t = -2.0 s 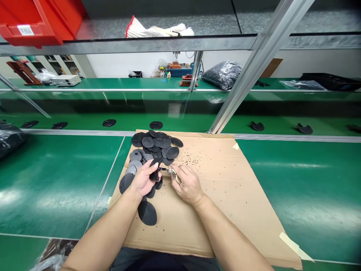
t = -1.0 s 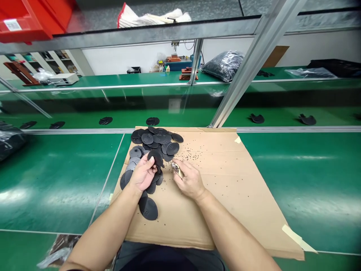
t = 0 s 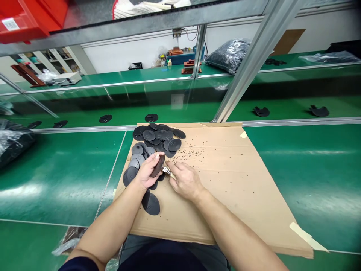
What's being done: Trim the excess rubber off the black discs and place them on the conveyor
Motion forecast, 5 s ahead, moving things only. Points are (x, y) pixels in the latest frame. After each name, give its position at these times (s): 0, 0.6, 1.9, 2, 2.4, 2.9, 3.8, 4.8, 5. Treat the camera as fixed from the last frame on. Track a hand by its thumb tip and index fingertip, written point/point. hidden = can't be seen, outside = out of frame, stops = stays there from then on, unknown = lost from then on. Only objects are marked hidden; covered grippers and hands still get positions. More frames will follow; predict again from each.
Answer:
small cutting pliers: (168, 171) (169, 169) (181, 165) (189, 162) (192, 162) (186, 163) (186, 166) (190, 165) (189, 163)
black rubber discs: (158, 166) (157, 163) (155, 158) (156, 157) (160, 156) (166, 162) (167, 165) (162, 152) (160, 125)
left hand: (161, 155)/(163, 154) (160, 154)/(163, 154) (152, 151)/(149, 151) (153, 151)/(152, 156) (165, 159)/(162, 154) (172, 167)/(170, 159) (172, 168)/(169, 162) (166, 150)/(160, 144) (165, 125)/(164, 119)
right hand: (172, 174)/(165, 162) (173, 173)/(167, 161) (176, 165)/(175, 163) (180, 161)/(180, 159) (182, 160)/(185, 160) (177, 162)/(181, 161) (174, 166)/(179, 168) (181, 161)/(180, 155) (182, 160)/(180, 155)

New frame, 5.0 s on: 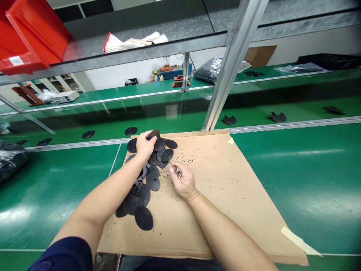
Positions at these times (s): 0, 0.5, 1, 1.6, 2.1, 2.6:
small cutting pliers: (179, 172) (184, 170) (182, 170) (187, 174) (184, 175) (182, 174)
black rubber discs: (153, 136) (171, 129) stops
left hand: (156, 137)/(154, 132) (164, 144)/(163, 137) (149, 173)/(153, 171) stops
right hand: (172, 170)/(170, 165) (176, 166)/(175, 163) (173, 168)/(174, 165) (184, 163)/(184, 160) (178, 165)/(178, 163) (174, 169)/(175, 166)

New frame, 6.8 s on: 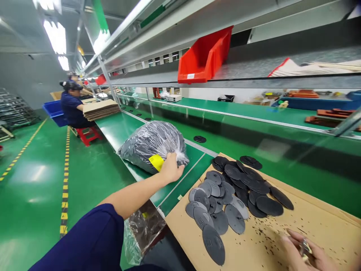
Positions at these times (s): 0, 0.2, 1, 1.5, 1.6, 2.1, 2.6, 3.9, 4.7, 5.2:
small cutting pliers: hidden (326, 264) (336, 258) outside outside (313, 257) (290, 244) (320, 255) (299, 248) (290, 248)
large plastic bag of black parts with yellow label: (152, 148) (153, 147) (160, 152) stops
left hand: (183, 165)/(179, 156) (193, 172)/(187, 157) (271, 257)/(275, 260) (270, 238)/(272, 241) (263, 232)/(264, 234) (265, 245)/(268, 236) (267, 246)/(271, 230) (268, 248)/(266, 238) (272, 257)/(272, 241) (273, 261)/(273, 234)

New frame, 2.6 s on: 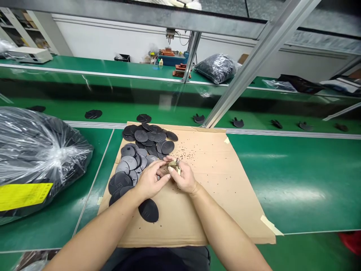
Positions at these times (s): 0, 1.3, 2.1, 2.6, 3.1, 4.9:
small cutting pliers: (175, 166) (185, 161) (179, 164) (175, 168) (175, 164) hidden
left hand: (168, 176)/(168, 163) (169, 176)/(167, 169) (171, 180)/(170, 169) (172, 182)/(169, 165) (171, 181)/(169, 178) unknown
right hand: (170, 168)/(166, 157) (176, 159)/(175, 158) (170, 167)/(168, 162) (168, 170)/(165, 161) (167, 166)/(167, 158) unknown

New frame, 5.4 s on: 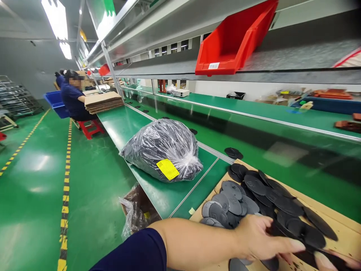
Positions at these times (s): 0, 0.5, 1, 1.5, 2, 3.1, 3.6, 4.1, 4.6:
small cutting pliers: hidden outside outside outside outside (308, 269) (310, 270) outside outside
black rubber discs: (285, 235) (282, 229) (276, 227) (274, 227) (276, 225) (273, 225) (273, 224) (274, 220) (278, 230)
left hand: (307, 252)/(299, 246) (283, 220)/(277, 218) (290, 234)/(274, 227) (287, 231)/(271, 227) (287, 229)/(270, 223) (289, 231)/(274, 225) (287, 229)/(272, 224) (288, 229)/(273, 220) (285, 229)/(273, 214)

